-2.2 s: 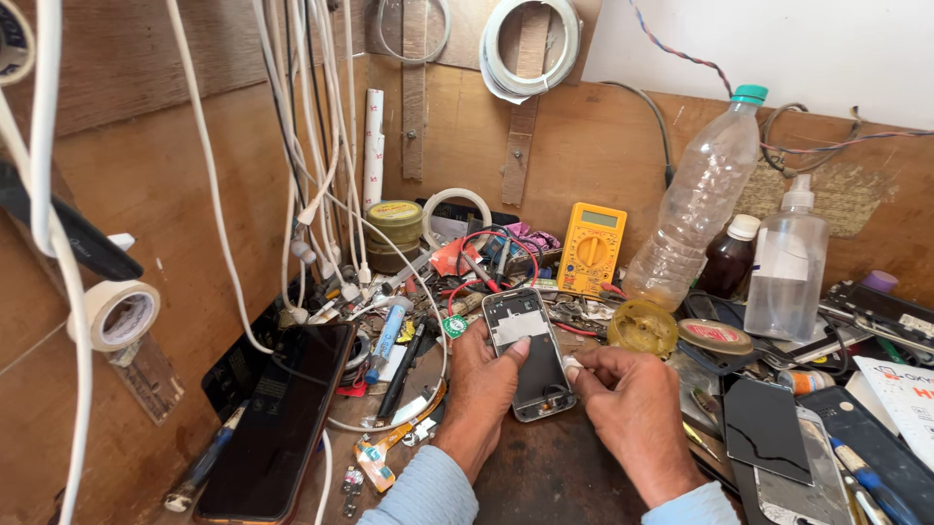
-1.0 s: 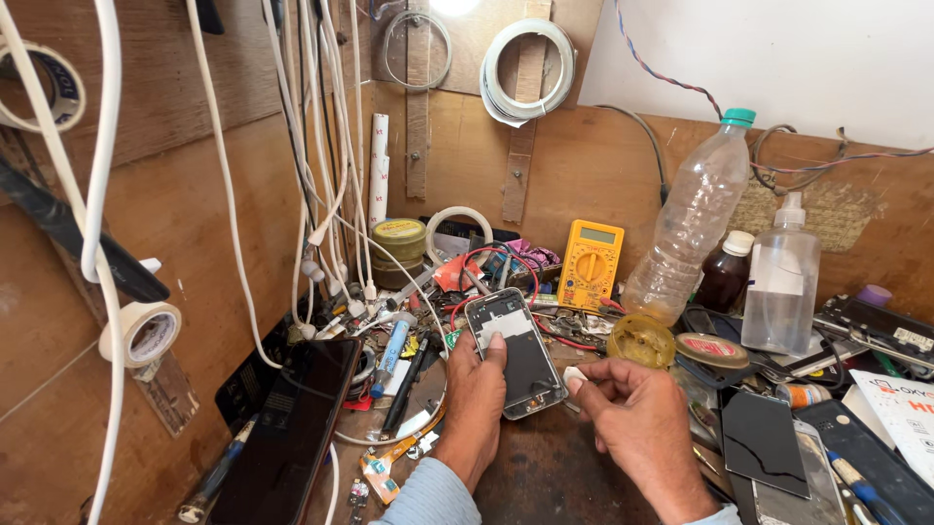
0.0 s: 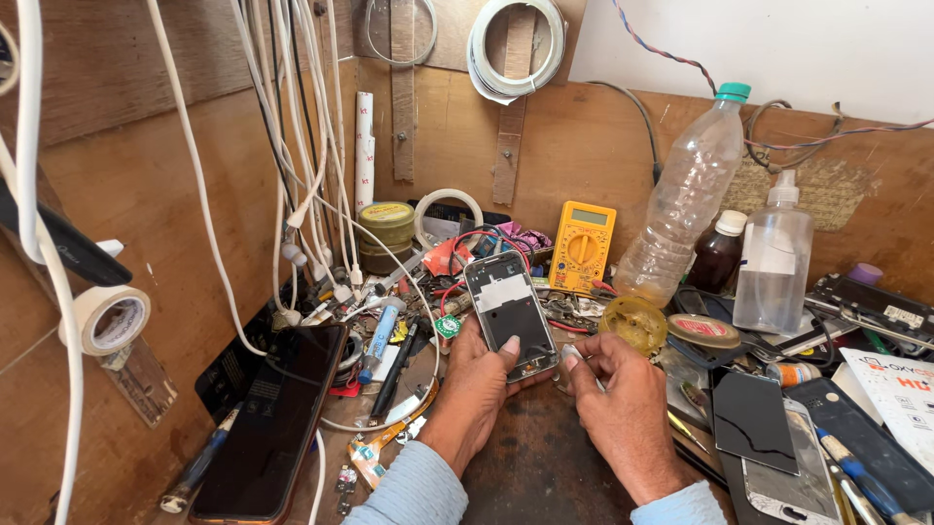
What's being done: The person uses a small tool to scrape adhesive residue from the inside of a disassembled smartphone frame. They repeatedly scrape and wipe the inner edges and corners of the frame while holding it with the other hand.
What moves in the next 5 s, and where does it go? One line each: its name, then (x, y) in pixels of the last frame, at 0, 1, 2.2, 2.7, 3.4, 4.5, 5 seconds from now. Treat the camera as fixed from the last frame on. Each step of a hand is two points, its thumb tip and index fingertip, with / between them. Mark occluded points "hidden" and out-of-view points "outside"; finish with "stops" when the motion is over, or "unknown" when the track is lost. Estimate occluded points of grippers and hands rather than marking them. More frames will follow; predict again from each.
left hand: (517, 341)/(511, 307) (515, 338)/(512, 311) (512, 334)/(512, 312) (511, 339)/(510, 312) (505, 335)/(512, 315) (522, 346)/(522, 317) (521, 343)/(528, 322)

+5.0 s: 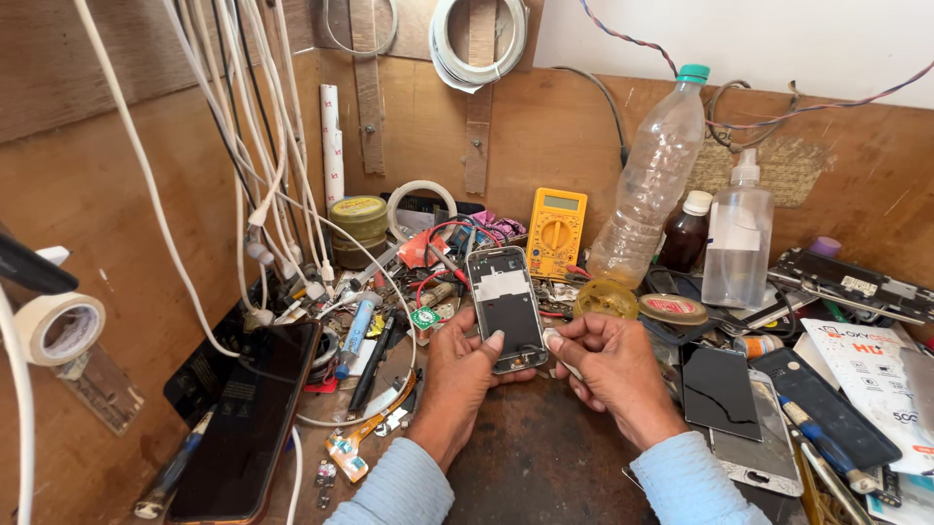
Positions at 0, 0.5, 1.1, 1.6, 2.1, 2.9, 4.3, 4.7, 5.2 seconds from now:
disassembled smartphone frame: (506, 309) (505, 310) (496, 306) (483, 304) stops
left hand: (501, 330)/(507, 309) (499, 329)/(508, 313) (493, 329)/(500, 306) (489, 323)/(492, 307) (490, 326)/(491, 309) (492, 328)/(488, 309) (492, 326)/(500, 311) (491, 331)/(491, 314) (493, 328)/(506, 313)
right hand: (551, 341)/(553, 345) (544, 334)/(548, 337) (543, 329)/(545, 333) (555, 325)/(553, 326) (543, 331)/(546, 335) (544, 337)/(546, 336) (545, 327)/(546, 332) (542, 331)/(542, 340) (549, 332)/(550, 337)

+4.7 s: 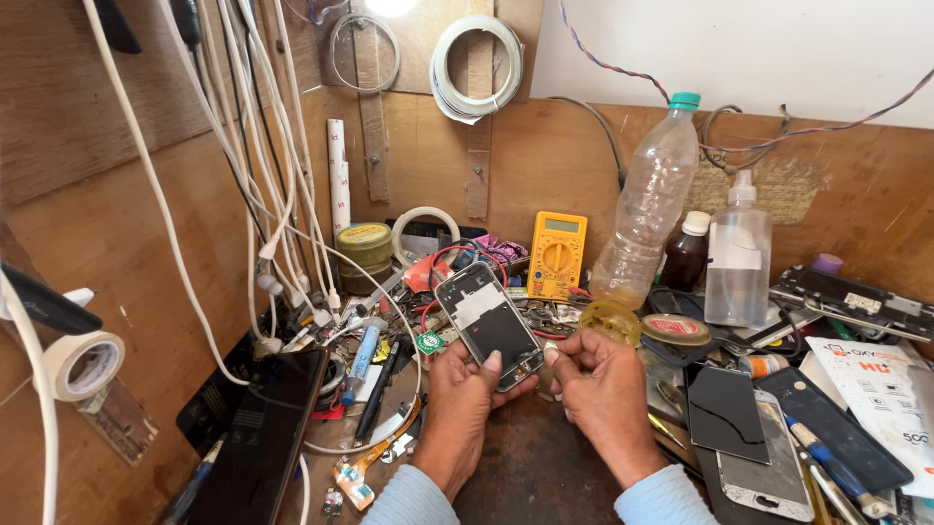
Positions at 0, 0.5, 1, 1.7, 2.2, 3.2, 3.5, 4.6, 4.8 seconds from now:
disassembled smartphone frame: (489, 327) (491, 325) (492, 325) (503, 327) (507, 331) (541, 356) (545, 363) (534, 398) (546, 399)
small scraping knife: hidden (574, 387) (582, 393) (589, 407) (588, 407) (615, 387) (614, 390) (601, 394) (608, 391)
small white wipe: (550, 350) (552, 347) (554, 344) (565, 345) (568, 349) (606, 317) (600, 325) (592, 335) (592, 327)
left hand: (496, 353)/(497, 336) (498, 350)/(511, 334) (495, 344)/(512, 339) (513, 359)/(515, 339) (514, 361)/(517, 337) (516, 358)/(526, 334) (518, 361)/(526, 337) (517, 353)/(517, 331) (519, 362)/(513, 335)
right hand: (548, 352)/(548, 361) (554, 353)/(556, 358) (558, 348)/(557, 350) (558, 348)/(558, 363) (560, 352)/(557, 363) (608, 320)/(590, 342) (602, 327)/(590, 344) (587, 338)/(565, 340) (590, 335)/(578, 319)

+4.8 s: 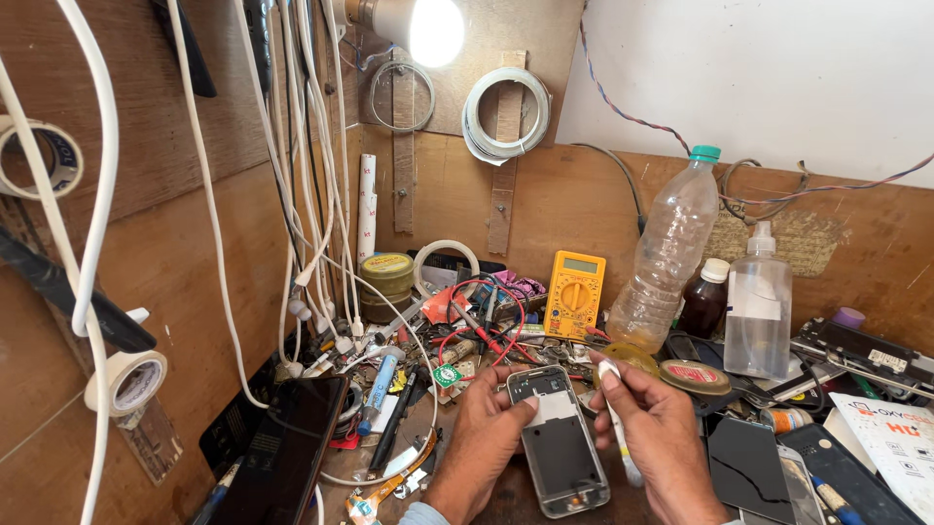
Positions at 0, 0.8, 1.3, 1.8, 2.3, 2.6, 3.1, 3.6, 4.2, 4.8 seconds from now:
disassembled smartphone frame: (558, 440) (555, 435) (562, 432) (567, 440) (569, 447) (568, 448) (566, 448) (569, 450) stops
small scraping knife: (622, 436) (593, 415) (603, 417) (608, 428) hidden hidden hidden hidden hidden hidden
small white wipe: (607, 369) (599, 372) (600, 372) (594, 378) (584, 386) (582, 384) (574, 390) (573, 387) (578, 382) (582, 382)
left hand: (532, 401)/(526, 372) (527, 399)/(526, 355) (531, 392)/(531, 365) (538, 399)/(540, 374) (542, 404)/(545, 379) (543, 403)/(546, 378) stops
right hand: (605, 377)/(592, 360) (605, 376)/(607, 372) (604, 376)/(603, 370) (598, 384)/(596, 381) (586, 395)/(593, 382) (581, 392)/(590, 375) (580, 394)/(582, 384) (578, 391)/(582, 385) (580, 384)/(577, 382) (583, 387)/(587, 374)

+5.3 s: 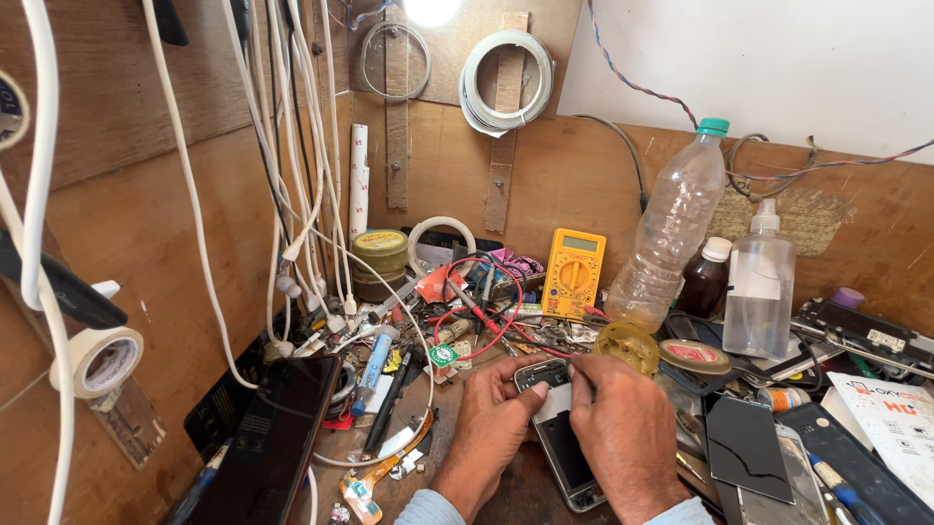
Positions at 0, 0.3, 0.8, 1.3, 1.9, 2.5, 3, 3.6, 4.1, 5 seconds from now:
disassembled smartphone frame: (560, 435) (563, 436) (571, 437) (572, 433) (559, 415) (530, 376) (505, 359) (499, 358) (506, 357) (510, 364)
small scraping knife: hidden hidden hidden hidden hidden (606, 382) (593, 393) (599, 391) (590, 393) (604, 394)
small white wipe: (571, 369) (568, 366) (575, 364) (586, 352) (590, 358) (589, 366) (582, 366) (568, 375) (566, 381) (570, 385)
left hand: (545, 393)/(549, 363) (545, 392)/(550, 361) (546, 393)/(549, 365) (546, 385)/(551, 359) (528, 376)/(530, 353) (509, 353)/(512, 342) (501, 358)/(498, 335) (499, 355)/(493, 336) (501, 351)/(505, 339) (500, 355)/(510, 343)
right hand: (575, 371)/(578, 362) (574, 368)/(573, 360) (576, 368)/(575, 370) (588, 357)/(587, 353) (591, 367)/(599, 356) (581, 378)/(582, 378) (584, 373)/(584, 366) (572, 380)/(580, 369) (568, 384)/(579, 382) (568, 391)/(574, 399)

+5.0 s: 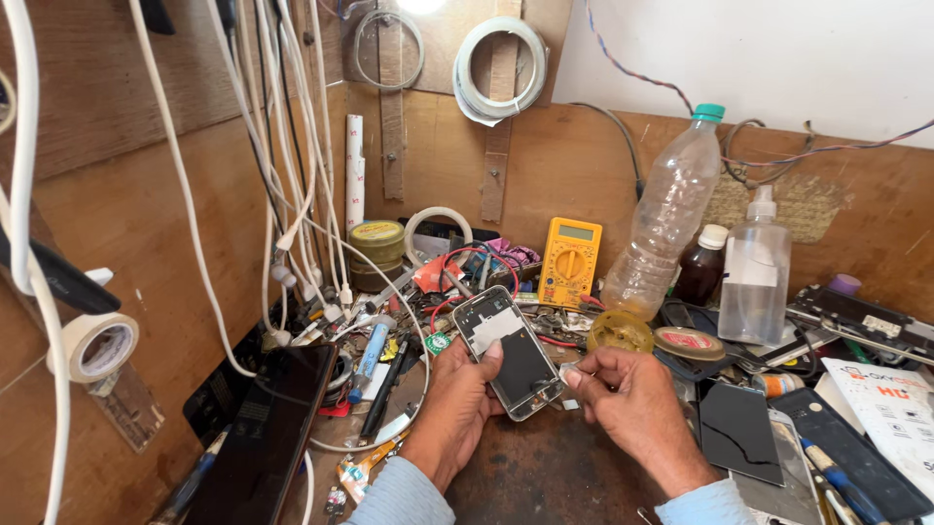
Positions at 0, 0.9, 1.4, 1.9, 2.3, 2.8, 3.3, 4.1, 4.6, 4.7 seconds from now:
small scraping knife: (601, 382) (590, 380) (589, 381) (592, 377) (588, 379) (587, 379) (586, 378) (581, 381) hidden hidden
right hand: (566, 379)/(572, 388) (567, 374)/(566, 358) (564, 373)/(565, 361) (568, 373)/(569, 361) (566, 378)/(566, 360) (560, 378)/(564, 374) (562, 370)/(561, 365) (560, 372)/(562, 362) (558, 372)/(558, 370) (563, 378)/(561, 377)

